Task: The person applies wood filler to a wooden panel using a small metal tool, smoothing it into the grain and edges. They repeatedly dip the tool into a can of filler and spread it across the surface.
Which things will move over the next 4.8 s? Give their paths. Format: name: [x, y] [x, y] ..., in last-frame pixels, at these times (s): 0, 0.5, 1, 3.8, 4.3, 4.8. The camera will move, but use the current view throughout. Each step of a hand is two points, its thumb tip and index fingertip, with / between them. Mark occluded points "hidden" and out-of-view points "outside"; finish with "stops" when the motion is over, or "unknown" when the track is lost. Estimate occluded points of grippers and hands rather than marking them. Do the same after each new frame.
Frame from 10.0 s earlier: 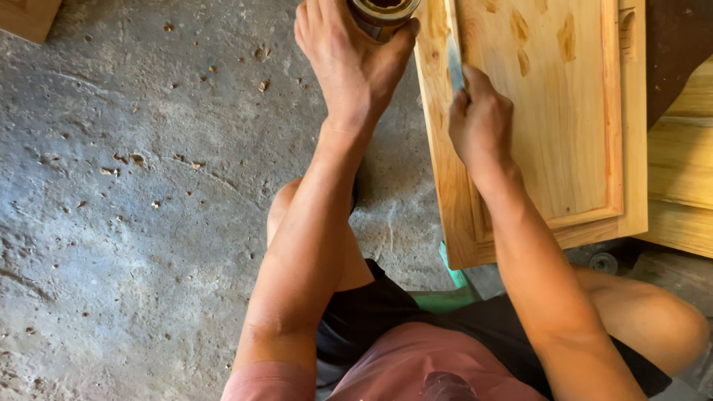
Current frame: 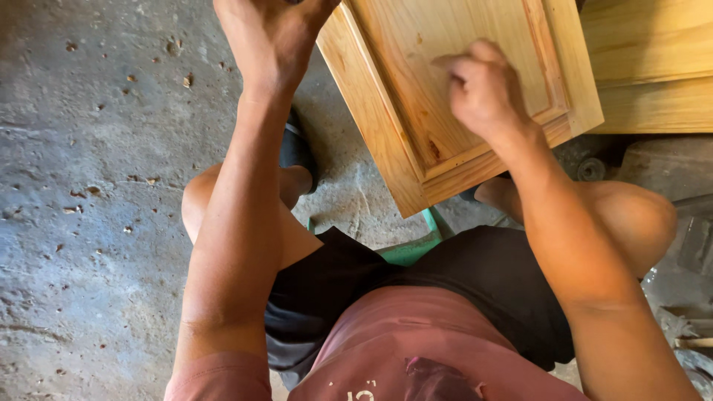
small open can of wood filler: hidden [328, 75] [344, 77] hidden hidden [378, 33]
small metal putty knife: [448, 63] [549, 36] [553, 43] [442, 140] [456, 101] [437, 112]
framed wooden door panel: [451, 67] [451, 67] [450, 61] [420, 98] stops
right hand: [467, 70]/[452, 59] [575, 54]/[571, 55] [572, 54]/[568, 59] [482, 141]/[462, 138] [475, 139]/[466, 114] [455, 139]/[444, 121]

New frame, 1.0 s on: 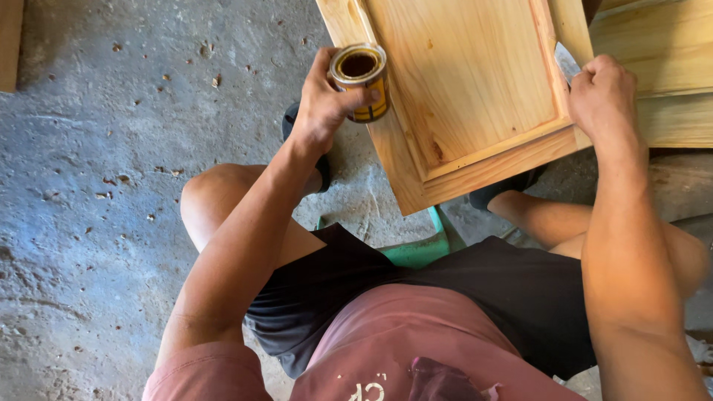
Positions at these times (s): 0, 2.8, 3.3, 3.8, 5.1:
small open can of wood filler: [361, 80] hidden hidden [392, 40] [374, 30]
small metal putty knife: [568, 63] [450, 148] [468, 112] [448, 121] [473, 61]
framed wooden door panel: [462, 72] [423, 98] stops
right hand: [586, 74]/[583, 80] [490, 151]/[470, 146] [484, 150]/[476, 125] [464, 148]/[454, 130] [477, 98]/[475, 75]

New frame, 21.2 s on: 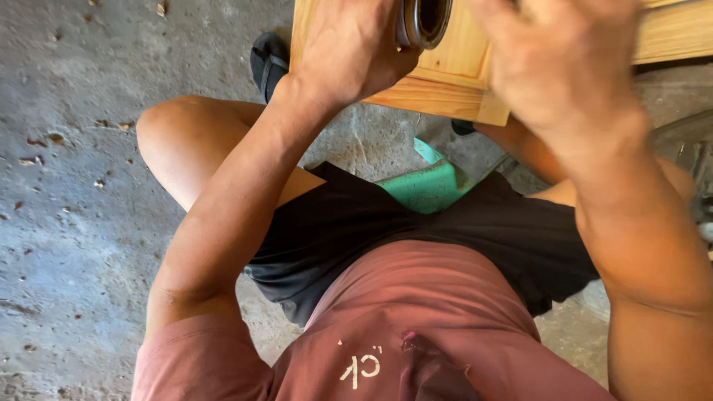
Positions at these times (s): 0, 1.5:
small open can of wood filler: [422, 20] [374, 45]
left hand: [400, 48]/outside [385, 71]/[356, 14]
right hand: [542, 17]/[502, 7] [485, 107]/[475, 88]

